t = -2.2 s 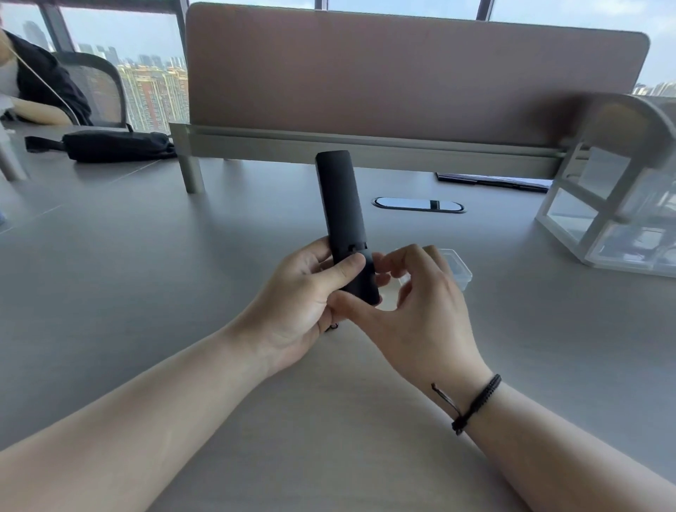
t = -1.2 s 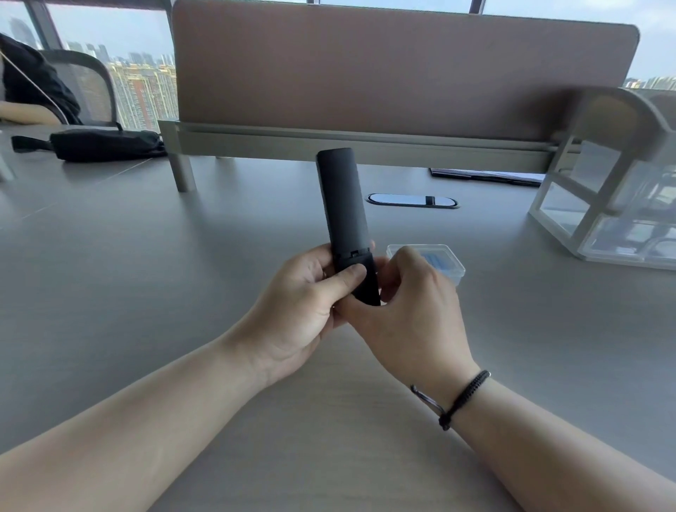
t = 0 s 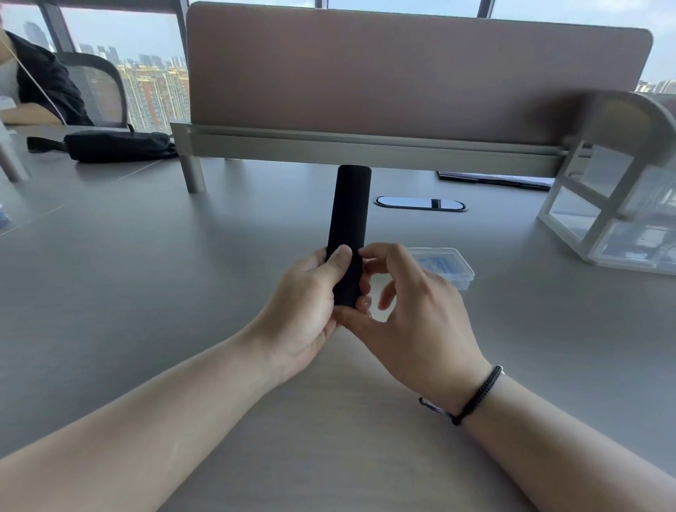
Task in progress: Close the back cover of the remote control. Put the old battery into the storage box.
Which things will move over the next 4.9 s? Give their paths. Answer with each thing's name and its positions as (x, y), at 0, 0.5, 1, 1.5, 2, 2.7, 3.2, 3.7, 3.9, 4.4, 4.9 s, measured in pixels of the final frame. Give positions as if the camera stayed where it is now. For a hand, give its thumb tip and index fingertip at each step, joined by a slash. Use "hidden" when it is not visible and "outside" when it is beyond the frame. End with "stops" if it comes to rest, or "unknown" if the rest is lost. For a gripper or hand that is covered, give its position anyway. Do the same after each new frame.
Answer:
black remote control: (349, 235) (347, 232) (348, 233) (356, 229) (359, 221) (377, 286) (375, 297) (378, 303) (381, 303) (383, 306) (384, 308)
left hand: (347, 248)/(368, 266) (347, 248)/(374, 260) (353, 257)/(376, 263) (352, 256)/(372, 270) (330, 235)/(377, 255) (381, 270)/(409, 310) (376, 288)/(407, 316) (385, 302)/(407, 307) (384, 285)/(409, 307) (388, 281)/(419, 319) (387, 286)/(412, 320)
right hand: (329, 308)/(360, 257) (334, 303)/(358, 258) (333, 310)/(358, 255) (340, 302)/(360, 246) (337, 301)/(366, 234) (390, 259)/(378, 238) (384, 268)/(352, 265) (380, 269)/(366, 280) (381, 269)/(367, 278) (384, 269)/(378, 286) (387, 261)/(378, 292)

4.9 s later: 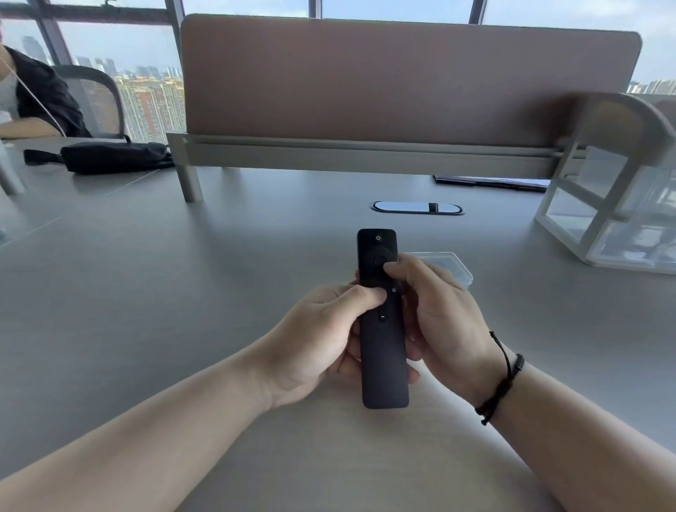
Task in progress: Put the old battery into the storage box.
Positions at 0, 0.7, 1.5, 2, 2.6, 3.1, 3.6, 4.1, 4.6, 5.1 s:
black remote control: (381, 317) (370, 303) (287, 261) (274, 298) stops
clear plastic storage box: (438, 270) (438, 270) (438, 270) (438, 270) (438, 270) (415, 284) (395, 288) (401, 285) (395, 290) (401, 304)
left hand: (384, 293)/(411, 326) (382, 280)/(400, 310) (295, 244)/(298, 260) (295, 284)/(254, 241) (376, 309)/(348, 309) (336, 295)/(351, 289) (391, 302)/(357, 250) (384, 283)/(367, 286) (387, 300)/(366, 290) (389, 338)/(370, 278)
right hand: (385, 268)/(377, 299) (388, 249)/(371, 289) (338, 329)/(348, 291) (331, 342)/(338, 291) (391, 278)/(426, 243) (389, 310)/(398, 269) (377, 308)/(380, 271) (385, 286)/(382, 273) (385, 287)/(381, 280) (413, 247)/(418, 256)

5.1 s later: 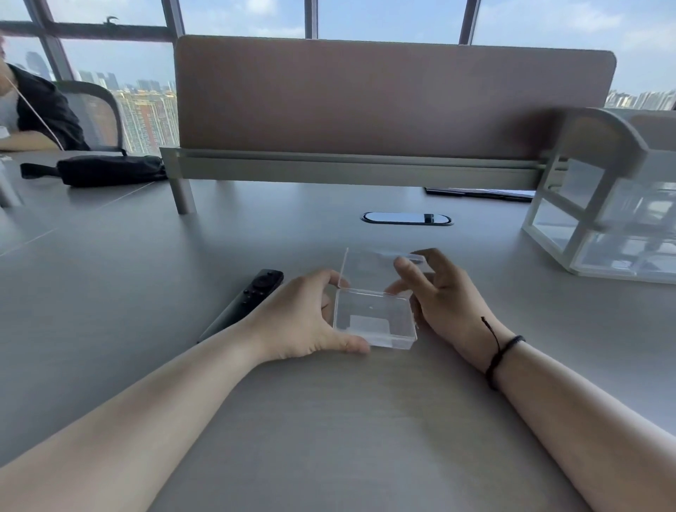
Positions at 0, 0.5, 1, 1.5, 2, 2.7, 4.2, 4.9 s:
clear plastic storage box: (375, 315) (369, 317) (355, 337) (356, 334) (374, 315) (373, 296) (370, 298) (373, 275)
black and gold battery: hidden hidden hidden (368, 350) (359, 319) (347, 310) (339, 300) (345, 275)
black and gold battery: hidden hidden hidden hidden hidden (356, 312) (347, 301) hidden
left hand: (371, 348)/(354, 288) (369, 289)/(342, 254) (384, 299)/(361, 305) (384, 307)/(363, 315) (389, 334)/(350, 241) (385, 335)/(332, 231) (368, 320)/(352, 275) (377, 317)/(337, 328)
right hand: (395, 258)/(401, 266) (393, 291)/(395, 286) (380, 312)/(362, 310) (370, 307)/(365, 305) (391, 276)/(392, 283) (380, 283)/(387, 250) (367, 315)/(361, 278) (367, 287)/(373, 240)

